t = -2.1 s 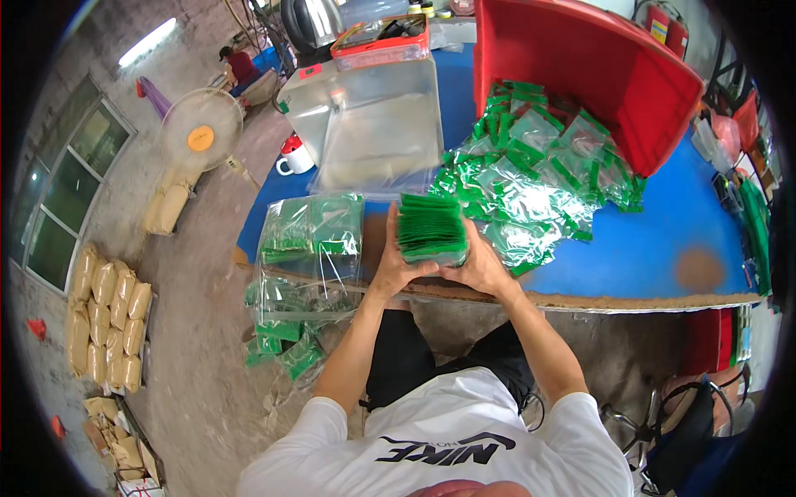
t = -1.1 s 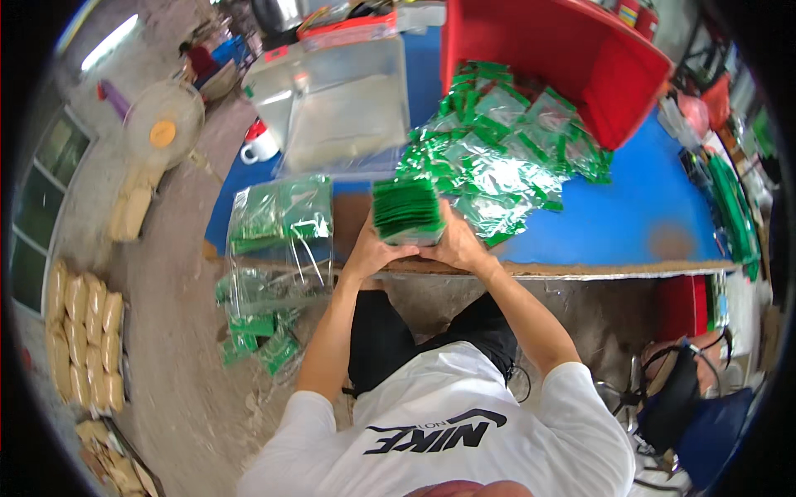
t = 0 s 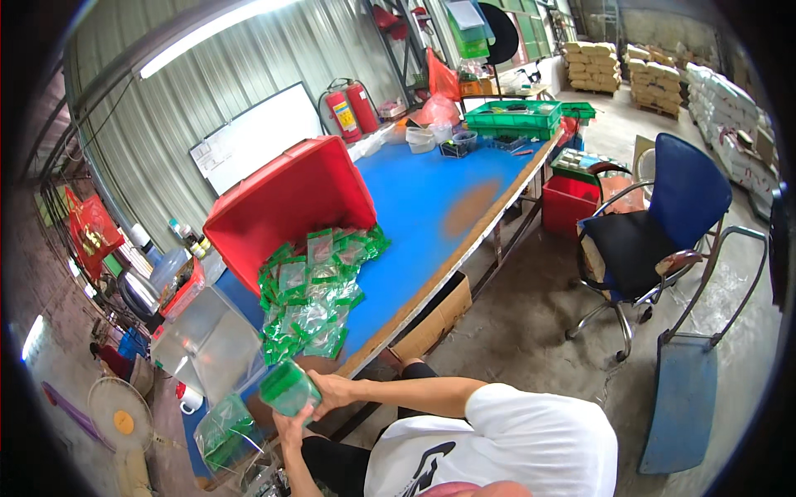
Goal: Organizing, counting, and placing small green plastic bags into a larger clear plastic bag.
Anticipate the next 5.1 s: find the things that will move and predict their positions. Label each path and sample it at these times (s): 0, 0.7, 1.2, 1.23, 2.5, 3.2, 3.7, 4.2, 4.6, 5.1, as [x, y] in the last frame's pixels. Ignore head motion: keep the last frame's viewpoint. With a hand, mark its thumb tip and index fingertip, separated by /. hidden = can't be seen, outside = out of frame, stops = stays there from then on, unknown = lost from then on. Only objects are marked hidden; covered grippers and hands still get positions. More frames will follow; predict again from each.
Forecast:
thick stack of small green bags: [290, 389] [317, 414] [340, 430] [343, 431] [282, 378] [277, 351] [293, 408] [270, 400] [274, 393] [262, 409]
large clear bag of green packets: [229, 435] [229, 435] [229, 435] [229, 435] [232, 439] [226, 428] [231, 423] [230, 416] [236, 431] [263, 434]
left hand: [311, 407]/[292, 389] [326, 435]/[316, 410] [364, 448]/[341, 425] [365, 449]/[341, 426] [267, 465]/[244, 451] [245, 446]/[242, 445] [252, 411]/[250, 413] [247, 407]/[244, 409] [258, 392]/[256, 394] [213, 431]/[217, 432]
right hand: [316, 416]/[305, 379] [330, 352]/[334, 358] [338, 435]/[337, 466] [341, 433]/[338, 461] [298, 391]/[287, 352] [289, 343]/[288, 341] [289, 396]/[288, 400] [263, 392]/[267, 394] stops

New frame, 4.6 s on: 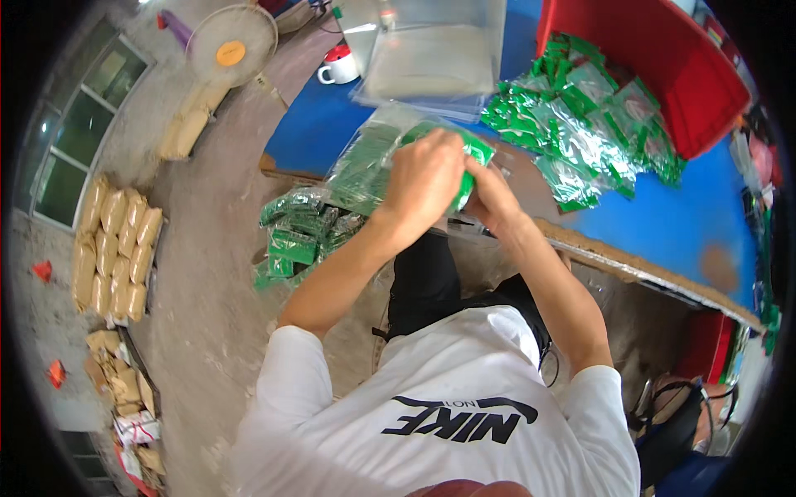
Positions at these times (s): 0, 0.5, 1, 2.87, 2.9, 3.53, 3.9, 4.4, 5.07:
thick stack of small green bags: [463, 162] [425, 157] [421, 157] hidden hidden hidden hidden hidden hidden
large clear bag of green packets: [376, 164] [396, 178] [400, 171] [431, 156] [433, 156] stops
left hand: [458, 154]/[453, 153] [338, 129]/[339, 127] [357, 135]/[374, 128] [398, 179]/[391, 144] [400, 182]/[389, 145] [391, 165]/[396, 137] [441, 155]/[448, 127] [383, 126]/[387, 103] [391, 237]/[373, 220]
right hand: [457, 156]/[454, 151] [449, 151]/[444, 150] [426, 131]/[443, 147] [454, 154]/[482, 133] [455, 155]/[482, 133] [463, 170]/[469, 161] [417, 224]/[418, 217] [418, 210]/[415, 187] [454, 196]/[456, 176]

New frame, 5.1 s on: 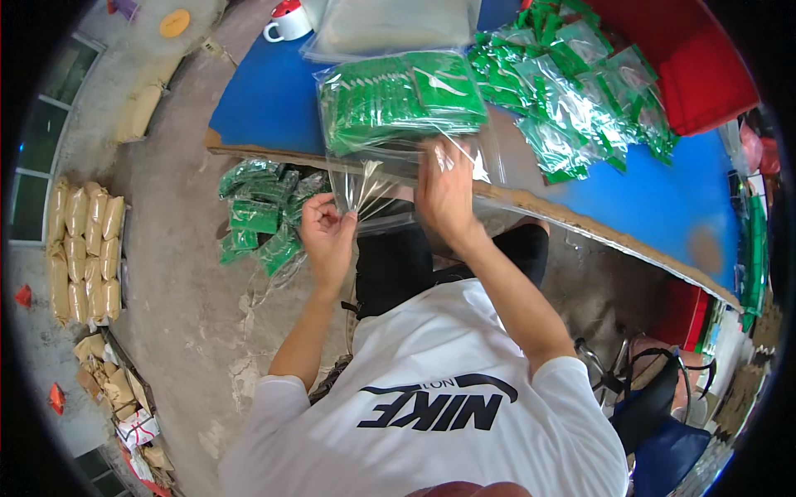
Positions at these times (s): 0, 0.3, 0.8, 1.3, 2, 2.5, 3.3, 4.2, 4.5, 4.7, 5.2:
large clear bag of green packets: [402, 112] [399, 110] [398, 110] [404, 117] [413, 110] [419, 111] [380, 41] [394, 72] [390, 144] [398, 153] [397, 161]
left hand: [354, 212]/[332, 193] [353, 220]/[334, 207] [336, 230]/[324, 226] [361, 78]/[331, 70] [447, 133]/[465, 97] [302, 159]/[307, 144] [221, 7]/[237, 2] [263, 41]/[277, 48] [262, 153]/[281, 166] [280, 158]/[293, 182] [304, 176]/[312, 201]
right hand: [424, 162]/[426, 140] [427, 148]/[441, 123] [355, 233]/[352, 219] [380, 252]/[381, 246] [607, 268]/[601, 269] [524, 177]/[519, 164] outside [499, 10]/[490, 20] [490, 123]/[495, 143] [492, 144]/[494, 170] [462, 149]/[485, 117]

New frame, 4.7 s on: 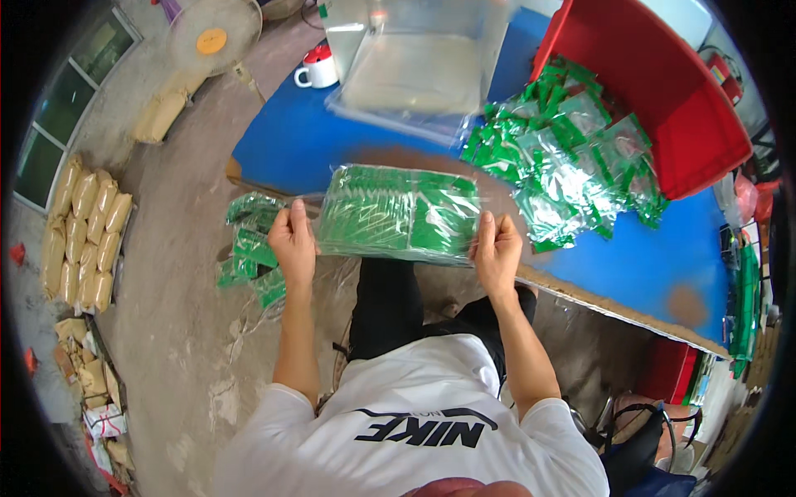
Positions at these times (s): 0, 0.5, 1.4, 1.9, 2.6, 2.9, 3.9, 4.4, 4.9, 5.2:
large clear bag of green packets: [400, 215] [399, 223] [403, 236] [365, 295] hidden hidden hidden hidden hidden hidden
small bunch of green-topped clear pouches: hidden hidden hidden hidden hidden hidden [409, 238] [392, 241] [421, 255] [419, 243]
green-topped clear pouch: hidden hidden hidden hidden hidden hidden hidden [531, 224] [493, 219] hidden
left hand: [293, 204]/[303, 228] [312, 223]/[317, 247] [328, 231]/[357, 225] [317, 289]/[336, 280] [330, 237]/[337, 239] [414, 263]/[418, 266] [400, 261]/[397, 243] [395, 260]/[400, 244] [412, 270]/[413, 254] [421, 264]/[424, 249]
right hand: [486, 213]/[486, 237] [458, 220]/[482, 192] [444, 205]/[464, 184] [449, 295]/[446, 282] [542, 198]/[564, 160] [478, 174]/[512, 149] [431, 252]/[446, 233] [460, 272]/[453, 258] [474, 265]/[489, 249] [496, 174]/[515, 157]

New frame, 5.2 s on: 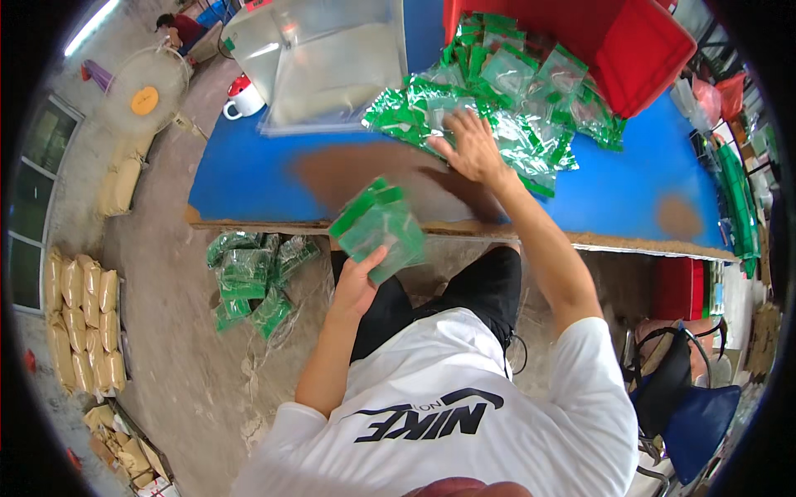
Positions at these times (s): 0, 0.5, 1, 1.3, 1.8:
small bunch of green-topped clear pouches: [378, 231] [361, 238] [360, 236] [357, 239] [355, 254]
left hand: [385, 251]/[386, 235] [366, 260]/[364, 240] [366, 258]/[354, 235] [369, 264]/[356, 242] [361, 284]/[365, 258]
right hand: [434, 141]/[449, 119] [416, 193]/[426, 150] [419, 152]/[439, 131] [399, 226]/[400, 216] [416, 241]/[419, 215]

